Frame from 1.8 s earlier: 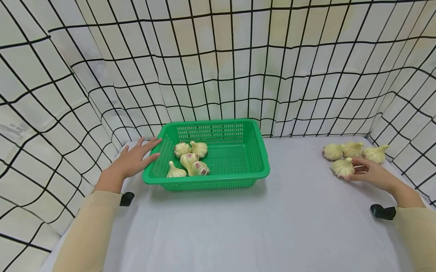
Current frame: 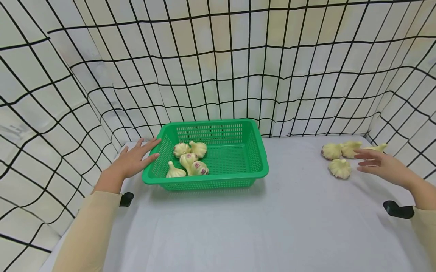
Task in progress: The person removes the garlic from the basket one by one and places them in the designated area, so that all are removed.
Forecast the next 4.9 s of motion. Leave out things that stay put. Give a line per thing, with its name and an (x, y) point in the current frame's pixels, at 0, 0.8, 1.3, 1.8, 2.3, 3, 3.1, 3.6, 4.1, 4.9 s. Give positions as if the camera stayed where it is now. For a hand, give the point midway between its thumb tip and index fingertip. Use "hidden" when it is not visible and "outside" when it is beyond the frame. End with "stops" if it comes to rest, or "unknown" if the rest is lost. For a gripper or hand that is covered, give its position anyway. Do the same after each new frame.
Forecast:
right hand: (344, 159) (323, 142) (295, 129) (265, 122) (237, 117) (215, 121) (212, 123) (201, 135) (195, 143) (192, 147)

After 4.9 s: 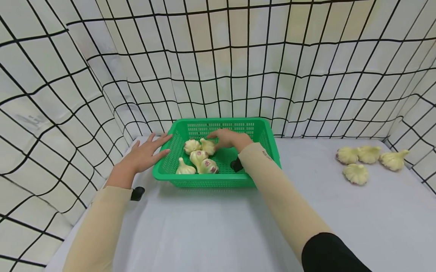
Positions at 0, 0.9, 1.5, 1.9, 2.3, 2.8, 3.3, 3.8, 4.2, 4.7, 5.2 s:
cream garlic bulb: (208, 147) (212, 150) (213, 150) (214, 147) (217, 143) (219, 143) (221, 142) (226, 142) (231, 142) (239, 142) (249, 144)
right hand: (202, 144) (201, 149) (202, 149) (203, 146) (206, 142) (209, 141) (210, 141) (215, 140) (219, 139) (227, 139) (237, 141)

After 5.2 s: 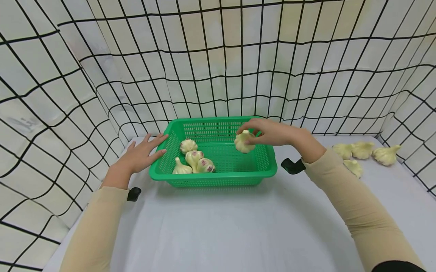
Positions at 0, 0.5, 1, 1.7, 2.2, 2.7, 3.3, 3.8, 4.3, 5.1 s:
cream garlic bulb: (245, 142) (256, 147) (273, 150) (297, 152) (317, 152) (345, 150) (365, 152) (379, 155) (379, 163) (374, 169)
right hand: (232, 139) (246, 143) (261, 147) (287, 148) (308, 148) (335, 145) (356, 146) (370, 147) (371, 157) (368, 162)

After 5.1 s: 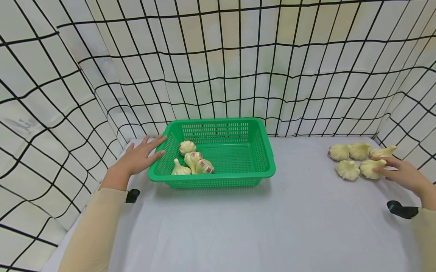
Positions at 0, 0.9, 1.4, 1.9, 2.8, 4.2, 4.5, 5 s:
right hand: (365, 163) (368, 164) (368, 162) (373, 161) (367, 150) (294, 135) (272, 139) (239, 148)

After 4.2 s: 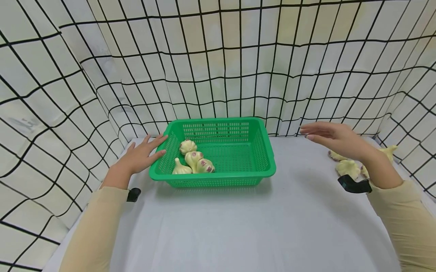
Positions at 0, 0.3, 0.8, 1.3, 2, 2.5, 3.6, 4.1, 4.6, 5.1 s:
garlic bulb with purple root: (205, 166) (205, 166) (205, 166) (205, 166) (205, 166) (202, 166) (204, 166) (210, 164) (213, 161) (218, 158)
right hand: (295, 135) (273, 139) (239, 147) (217, 154) (201, 163) (196, 165) (195, 165) (201, 165) (205, 162) (211, 159)

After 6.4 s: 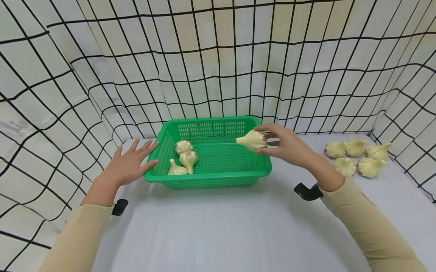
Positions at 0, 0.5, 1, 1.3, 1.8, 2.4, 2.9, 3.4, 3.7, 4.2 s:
garlic bulb with purple root: (253, 141) (273, 142) (286, 144) (297, 144) (307, 146) (326, 149) (347, 151) (368, 152) (385, 155) (402, 159)
right hand: (248, 142) (268, 142) (280, 145) (290, 146) (301, 149) (321, 152) (340, 154) (359, 153) (377, 154) (395, 158)

